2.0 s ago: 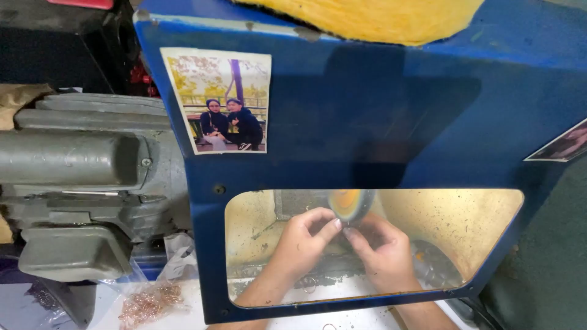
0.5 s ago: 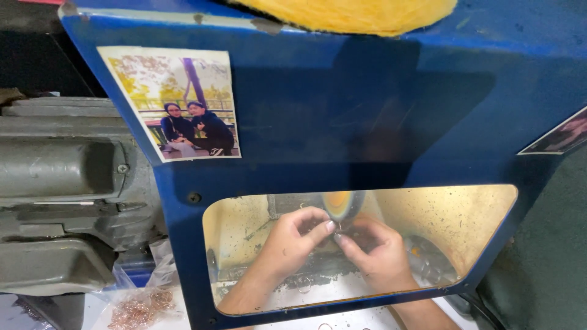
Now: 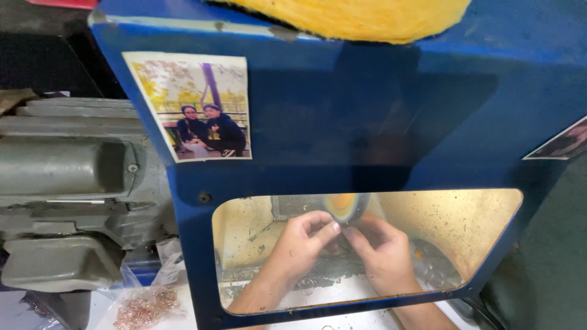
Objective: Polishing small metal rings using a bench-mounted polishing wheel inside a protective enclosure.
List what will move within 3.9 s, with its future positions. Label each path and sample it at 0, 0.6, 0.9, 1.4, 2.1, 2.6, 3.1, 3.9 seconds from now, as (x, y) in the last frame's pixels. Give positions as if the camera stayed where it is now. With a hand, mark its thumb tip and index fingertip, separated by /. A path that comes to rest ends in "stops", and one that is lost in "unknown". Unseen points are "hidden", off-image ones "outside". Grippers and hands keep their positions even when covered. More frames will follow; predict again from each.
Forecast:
right hand: (348, 229)/(346, 219) (344, 236)/(347, 232) (343, 231)/(342, 222) (346, 225)/(343, 222) (341, 231)/(340, 224) (341, 229)/(341, 228) (345, 244)/(346, 239) (343, 230)/(337, 221)

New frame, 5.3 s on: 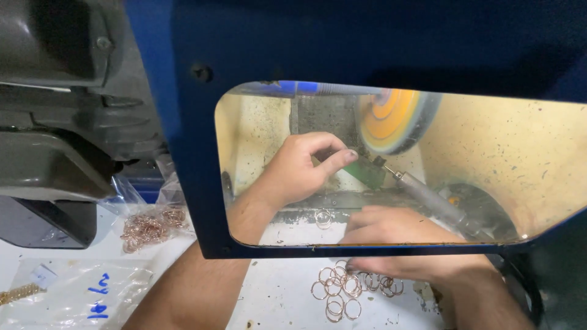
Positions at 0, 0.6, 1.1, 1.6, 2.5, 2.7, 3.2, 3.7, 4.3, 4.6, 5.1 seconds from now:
small metal ring: hidden (368, 180) (331, 141) (334, 138) (334, 141) (334, 140) (333, 138) (347, 149) (366, 165) (372, 158) (368, 156)
green polishing compound bar: (365, 171) (357, 168) (351, 165) (368, 184) (380, 196) (383, 198) (411, 162) (373, 167) hidden hidden hidden
left hand: (355, 155)/(352, 160) (368, 193)/(366, 175) (332, 147)/(328, 146) (332, 141)/(331, 146) (335, 142)/(332, 147) (335, 143)/(331, 147) (336, 141)/(330, 144) (347, 153)/(347, 151) (372, 170)/(368, 181) (372, 155)/(375, 170) (370, 153)/(378, 164)
right hand: (348, 266)/(352, 266) (371, 185)/(375, 182) (360, 176)/(357, 158) (363, 194)/(365, 158) (373, 166)/(349, 167) (381, 160)/(353, 160) (392, 162)/(386, 143) (363, 169)/(364, 146) (370, 165)/(357, 169) (370, 157)/(356, 163) (372, 157)/(357, 160)

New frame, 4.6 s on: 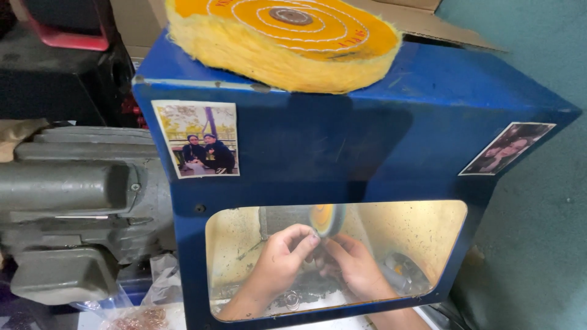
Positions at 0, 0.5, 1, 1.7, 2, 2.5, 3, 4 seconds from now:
right hand: (321, 238)/(312, 244) (324, 238)/(314, 242) (326, 240)/(315, 244) (326, 240)/(313, 238) (326, 240)/(317, 247) (329, 251)/(325, 242) (324, 241)/(314, 243) (323, 242)/(313, 240)

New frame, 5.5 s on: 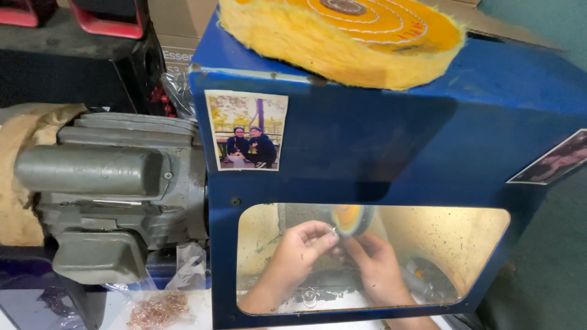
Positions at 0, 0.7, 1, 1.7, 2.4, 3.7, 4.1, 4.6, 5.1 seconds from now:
small metal ring: (336, 233) (339, 239) (336, 234) (337, 233) (339, 245) (341, 234) (345, 245) (337, 234) (348, 238)
left hand: (339, 237)/(341, 239) (339, 244)/(328, 235) (335, 237)/(320, 228) (339, 237)/(341, 239) (336, 240)/(336, 245) (340, 238)/(323, 225) (338, 244)/(337, 247) (336, 236)/(342, 239) (343, 241)/(348, 245)
right hand: (345, 238)/(336, 237) (346, 244)/(338, 237) (344, 238)/(336, 236) (346, 238)/(338, 239) (345, 248)/(340, 242) (349, 238)/(343, 243) (353, 250)/(349, 243) (344, 240)/(337, 240) (355, 236)/(346, 239)

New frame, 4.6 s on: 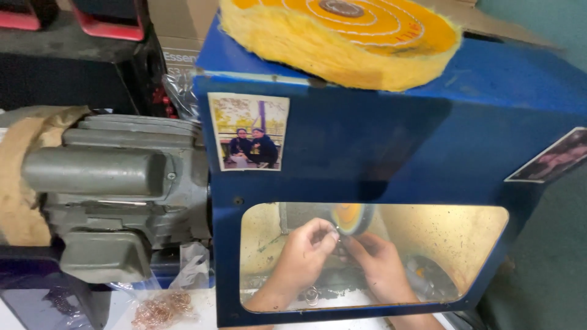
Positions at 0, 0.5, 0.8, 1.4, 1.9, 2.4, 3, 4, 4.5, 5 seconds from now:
left hand: (337, 234)/(343, 238) (344, 239)/(350, 243) (342, 238)/(347, 246) (340, 242)/(340, 246) (343, 240)/(345, 249) (343, 242)/(342, 251) (337, 238)/(336, 244) (344, 248)/(341, 238) (340, 237)/(340, 237) (339, 230)/(339, 230)
right hand: (345, 239)/(338, 238) (356, 235)/(347, 238) (352, 234)/(344, 234) (348, 237)/(336, 238) (354, 237)/(346, 240) (353, 237)/(348, 247) (347, 249)/(341, 241) (343, 251)/(343, 246) (349, 241)/(339, 240) (348, 236)/(340, 230)

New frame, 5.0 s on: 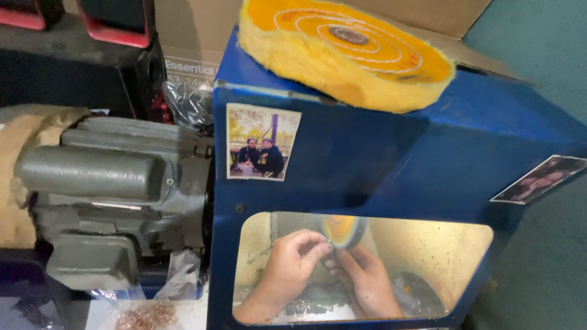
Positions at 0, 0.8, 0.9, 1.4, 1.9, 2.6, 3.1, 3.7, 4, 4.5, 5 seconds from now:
small metal ring: (330, 244) (335, 247) (331, 244) (339, 258) (336, 257) (333, 248) (337, 255) (336, 257) (330, 248) (335, 255) (335, 255)
left hand: (329, 245)/(330, 245) (334, 248)/(335, 252) (331, 246)/(332, 249) (336, 258)/(334, 259) (334, 260)/(333, 267) (334, 250)/(336, 256) (336, 255)/(337, 257) (337, 258)/(337, 260) (330, 249)/(331, 253) (337, 255)/(336, 255) (332, 255)/(331, 261)
right hand: (338, 251)/(330, 245) (342, 252)/(331, 253) (339, 250)/(330, 251) (342, 262)/(335, 266) (342, 262)/(335, 259) (338, 252)/(329, 250) (340, 257)/(332, 258) (341, 259)/(334, 255) (336, 253)/(327, 249) (341, 255)/(333, 256) (339, 261)/(334, 254)

